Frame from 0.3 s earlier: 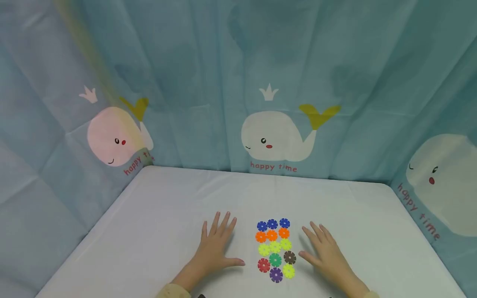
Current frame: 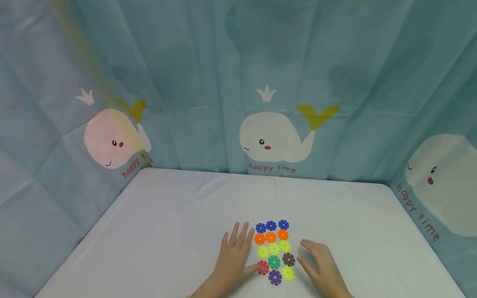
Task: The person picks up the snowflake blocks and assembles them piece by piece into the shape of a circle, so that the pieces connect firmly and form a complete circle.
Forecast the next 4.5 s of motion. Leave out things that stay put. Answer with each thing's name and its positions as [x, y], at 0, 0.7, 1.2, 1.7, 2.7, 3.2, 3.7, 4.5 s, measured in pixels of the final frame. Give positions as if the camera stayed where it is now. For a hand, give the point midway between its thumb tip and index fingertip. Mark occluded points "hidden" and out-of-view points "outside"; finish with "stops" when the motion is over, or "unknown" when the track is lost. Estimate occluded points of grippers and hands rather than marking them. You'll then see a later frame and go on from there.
purple snowflake block: [275, 277] [277, 291] [278, 284] [256, 267] [241, 254] [243, 259] [241, 255] [241, 253]
yellow snowflake block: [288, 273] [289, 280] [291, 280] [291, 282] [253, 255] [253, 259] [252, 256] [252, 255]
red snowflake block: [262, 267] [262, 267] [262, 267] [262, 267] [262, 267] [262, 267] [262, 267] [266, 251]
left hand: [254, 252] outside outside [255, 272] [238, 259] [240, 262] [240, 261] [239, 258]
right hand: [294, 254] [285, 289] [282, 281] [279, 280] [250, 256] [247, 257] [254, 253] [256, 258]

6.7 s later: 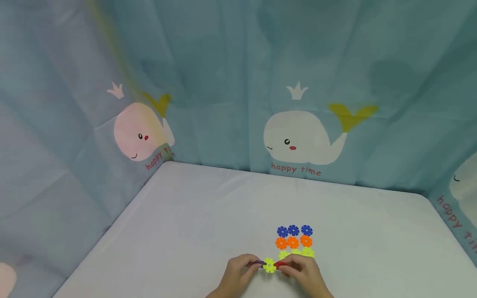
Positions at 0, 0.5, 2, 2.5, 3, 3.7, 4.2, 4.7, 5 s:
purple snowflake block: [259, 262] [260, 262] [258, 268] [259, 267] [256, 258] [261, 287] [259, 289] [253, 288] [250, 288]
yellow snowflake block: [269, 266] [271, 263] [266, 266] [267, 264] [265, 259] [265, 273] [262, 276] [259, 276] [258, 278]
red snowflake block: [280, 264] [281, 259] [272, 258] [274, 256] [274, 255] [267, 261] [266, 265] [265, 267] [265, 270]
yellow snowflake block: [284, 255] [284, 255] [283, 255] [285, 255] [285, 255] [273, 267] [277, 263] [276, 265] [276, 269]
right hand: [274, 268] [279, 263] [282, 253] [282, 254] [283, 254] [268, 267] [271, 267] [270, 269] [270, 273]

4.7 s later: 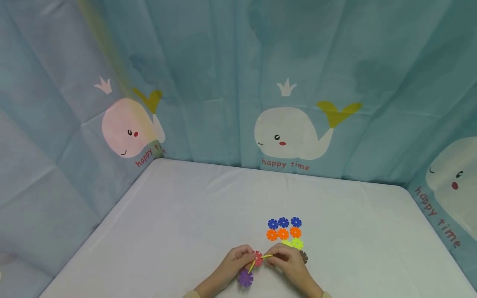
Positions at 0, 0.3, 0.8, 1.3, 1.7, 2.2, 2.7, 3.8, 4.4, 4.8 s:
purple snowflake block: [245, 278] [243, 278] [241, 278] [243, 280] [242, 275] [241, 274] [242, 270] [241, 272] [250, 282] [247, 290]
yellow snowflake block: [251, 267] [250, 268] [249, 267] [249, 268] [247, 263] [246, 261] [246, 258] [245, 261] [249, 269] [245, 276]
red snowflake block: [256, 258] [257, 261] [256, 260] [256, 261] [252, 254] [252, 252] [249, 248] [250, 252] [250, 259] [245, 266]
yellow snowflake block: [268, 256] [267, 259] [267, 259] [264, 260] [261, 251] [261, 249] [258, 245] [258, 248] [254, 250] [250, 255]
orange snowflake block: [272, 235] [272, 235] [272, 235] [272, 235] [272, 235] [269, 238] [266, 240] [266, 245] [260, 242] [255, 247]
left hand: [250, 261] [252, 263] [251, 262] [251, 263] [248, 256] [246, 254] [244, 251] [245, 253] [248, 254] [250, 253]
right hand: [262, 260] [261, 263] [261, 264] [259, 263] [268, 239] [264, 240] [262, 239] [263, 245] [257, 244] [255, 250]

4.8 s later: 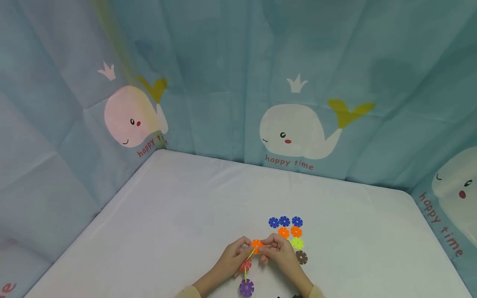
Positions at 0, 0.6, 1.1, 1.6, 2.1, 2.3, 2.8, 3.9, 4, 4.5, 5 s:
purple snowflake block: [246, 288] [247, 288] [249, 287] [248, 288] [247, 291] [245, 291] [256, 295] [261, 292] [261, 293] [258, 295] [257, 297]
yellow snowflake block: [245, 275] [245, 276] [246, 275] [246, 276] [245, 277] [244, 279] [251, 287] [254, 283] [254, 284] [252, 286] [250, 288]
red snowflake block: [245, 264] [245, 265] [245, 264] [245, 265] [244, 267] [244, 269] [246, 275] [248, 272] [248, 273] [247, 275] [245, 277]
yellow snowflake block: [250, 254] [249, 255] [249, 254] [250, 255] [250, 257] [250, 258] [249, 265] [250, 261] [250, 262] [249, 265] [248, 267]
orange snowflake block: [256, 247] [255, 246] [253, 245] [255, 246] [254, 248] [254, 250] [252, 257] [253, 252] [253, 253] [252, 256] [252, 258]
blue snowflake block: [274, 222] [275, 221] [265, 244] [266, 245] [265, 246] [264, 248] [260, 249] [258, 244] [258, 245] [259, 249] [259, 251]
right hand: [256, 249] [268, 223] [262, 247] [263, 249] [263, 249] [263, 251] [264, 248] [271, 245] [269, 242] [267, 245] [266, 248]

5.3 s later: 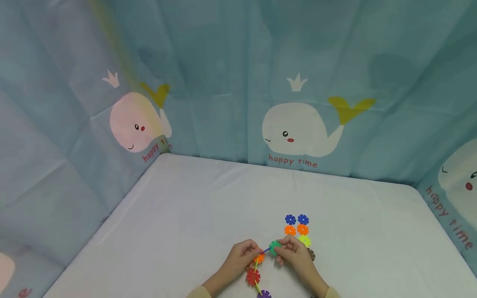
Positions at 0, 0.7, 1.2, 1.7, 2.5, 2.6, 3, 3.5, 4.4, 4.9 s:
purple snowflake block: [265, 296] hidden hidden [275, 295] [274, 295] hidden hidden hidden [281, 295] [282, 296]
yellow snowflake block: [258, 288] [253, 290] [260, 291] [266, 291] [264, 293] hidden hidden hidden [270, 296] [272, 295]
red snowflake block: [253, 277] [250, 280] [256, 288] [257, 283] [257, 286] [257, 288] [256, 290] [253, 288] [262, 290] [262, 289]
yellow snowflake block: [256, 267] [254, 269] [256, 276] [256, 271] [254, 275] [255, 276] [255, 279] [251, 276] [257, 280] [258, 279]
orange snowflake block: [259, 258] [259, 263] [257, 267] [254, 261] [253, 264] [253, 266] [252, 269] [250, 266] [252, 269] [253, 267]
blue snowflake block: [265, 251] [266, 256] [263, 257] [259, 250] [257, 253] [258, 255] stops
green snowflake block: [275, 248] [274, 254] [270, 251] [263, 243] [262, 245] stops
yellow snowflake block: hidden hidden hidden [293, 242] [275, 244] [275, 246] [273, 250] [271, 249] [268, 246] [269, 245]
orange snowflake block: [290, 230] [290, 230] [290, 230] [290, 230] [290, 230] [290, 230] [290, 230] [290, 230] [290, 230] [288, 241]
right hand: [271, 250] [272, 255] [267, 249] [291, 239] [269, 248] [269, 249] [268, 254] [266, 255] [285, 236] [282, 244]

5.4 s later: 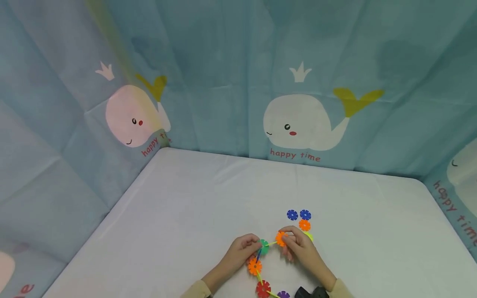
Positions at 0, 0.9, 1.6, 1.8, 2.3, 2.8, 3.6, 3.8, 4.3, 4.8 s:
purple snowflake block: [283, 296] [280, 296] [289, 297] [290, 296] [290, 294] [293, 294] [296, 292] [296, 292] stops
yellow snowflake block: [273, 295] hidden outside [279, 297] hidden hidden hidden hidden [288, 293] [289, 293]
red snowflake block: [263, 289] [261, 291] [267, 295] [267, 294] [268, 293] [272, 293] [274, 293] [275, 293] stops
yellow snowflake block: [259, 278] [257, 279] [259, 288] [260, 288] [261, 288] [263, 290] [261, 290] [262, 290] [268, 287] [269, 287]
orange snowflake block: [254, 267] [253, 268] [253, 278] [252, 278] [254, 279] [256, 282] [256, 284] [257, 283] [260, 280] [261, 281]
blue snowflake block: [258, 256] [257, 258] [253, 267] [253, 267] [253, 267] [254, 269] stops
green snowflake block: [262, 247] [263, 248] [255, 257] stops
yellow snowflake block: [272, 243] [272, 246] [260, 248] stops
orange snowflake block: [282, 238] [279, 243] [268, 242] [267, 242] [266, 241] [267, 243] [267, 245] [268, 244] stops
blue snowflake block: [292, 214] [292, 214] [292, 214] [292, 215] [283, 229] [278, 242] [277, 244] [276, 243] [274, 238] [275, 239]
brown snowflake block: [312, 251] [312, 251] [312, 251] [312, 251] [312, 251] hidden hidden hidden [311, 250] [301, 246]
right hand: [277, 237] [273, 243] [281, 223] [289, 213] [280, 231] [275, 247] [272, 248] [272, 245] [308, 247] [297, 246]

